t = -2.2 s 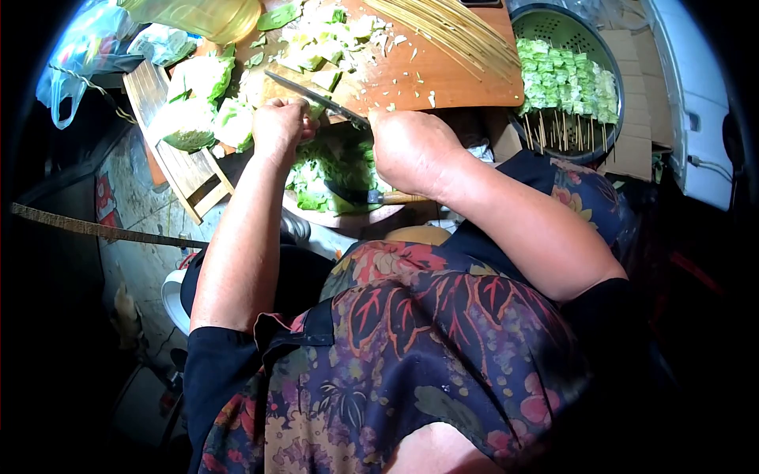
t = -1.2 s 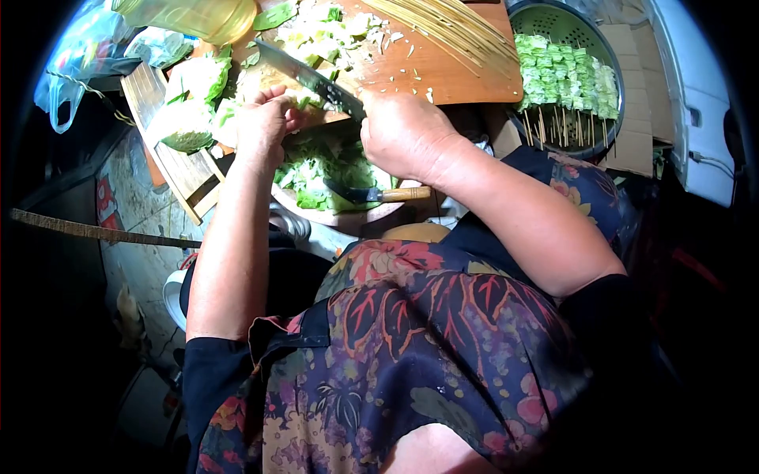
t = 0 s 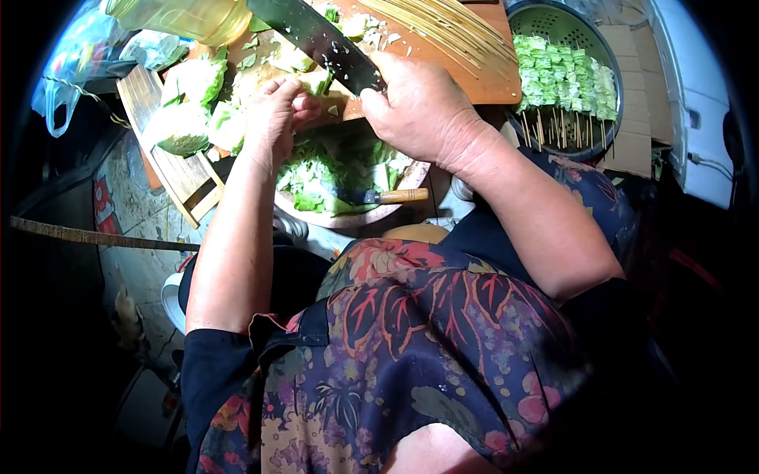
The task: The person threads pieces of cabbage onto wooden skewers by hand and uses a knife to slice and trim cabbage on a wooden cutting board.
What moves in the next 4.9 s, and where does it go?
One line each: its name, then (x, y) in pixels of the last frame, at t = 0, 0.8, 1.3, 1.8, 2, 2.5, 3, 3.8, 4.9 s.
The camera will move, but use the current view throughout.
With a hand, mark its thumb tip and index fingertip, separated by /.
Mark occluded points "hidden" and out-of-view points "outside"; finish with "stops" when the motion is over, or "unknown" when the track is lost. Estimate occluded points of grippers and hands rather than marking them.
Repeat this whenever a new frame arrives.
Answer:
cleaver with dark blade: (323, 43) (324, 42) (325, 42) (320, 47) (315, 48) (289, 84) (289, 107) (282, 117) (258, 98)
pale green cabbage wedge: (228, 127) (228, 127) (228, 127) (228, 127) (228, 127) (236, 126) (271, 119) (274, 115) (245, 102)
left hand: (299, 80)/(302, 81) (312, 73)/(307, 79) (303, 65)/(305, 67) (296, 73)/(298, 74) (273, 74)/(272, 70) (227, 123)/(206, 109) (265, 105)/(249, 107) (253, 108)/(255, 103) (236, 105)/(222, 100)
right hand: (376, 93)/(378, 84) (377, 92)/(377, 74) (379, 93)/(379, 79) (372, 98)/(373, 80) (369, 98)/(370, 81) (353, 128)/(352, 108) (345, 142)/(349, 123) (348, 145)/(347, 136) (318, 125)/(319, 114)

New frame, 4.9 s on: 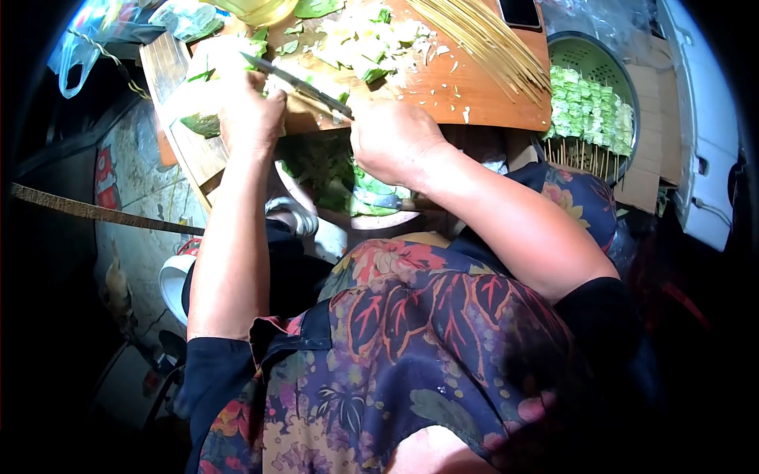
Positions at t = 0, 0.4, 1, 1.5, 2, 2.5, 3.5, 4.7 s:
cleaver with dark blade: (306, 89) (338, 61) (350, 106) (340, 102) (350, 88) (337, 96) (332, 101) (355, 48)
pale green cabbage wedge: (291, 90) (324, 88) (327, 107) (328, 106) (327, 102) (330, 104) (324, 107) (339, 88)
left hand: (275, 91)/(259, 83) (306, 84)/(302, 69) (316, 108)/(304, 114) (316, 113)/(305, 115) (321, 99)/(306, 101) (324, 97)/(311, 96) (314, 112)/(308, 104) (332, 94)/(325, 88)
right hand: (367, 127)/(366, 116) (387, 117)/(392, 107) (408, 154)/(406, 144) (397, 146)/(395, 137) (404, 138)/(404, 131) (401, 149)/(398, 140) (389, 150)/(390, 143) (384, 106)/(395, 94)

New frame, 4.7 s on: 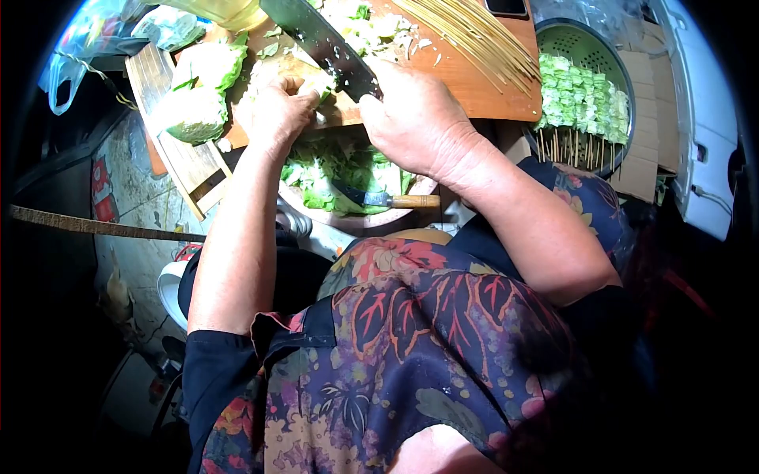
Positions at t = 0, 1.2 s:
cleaver with dark blade: (327, 47) (347, 38)
left hand: (313, 95)/(307, 88) (302, 79)/(296, 73)
right hand: (359, 105)/(372, 91) (380, 90)/(389, 78)

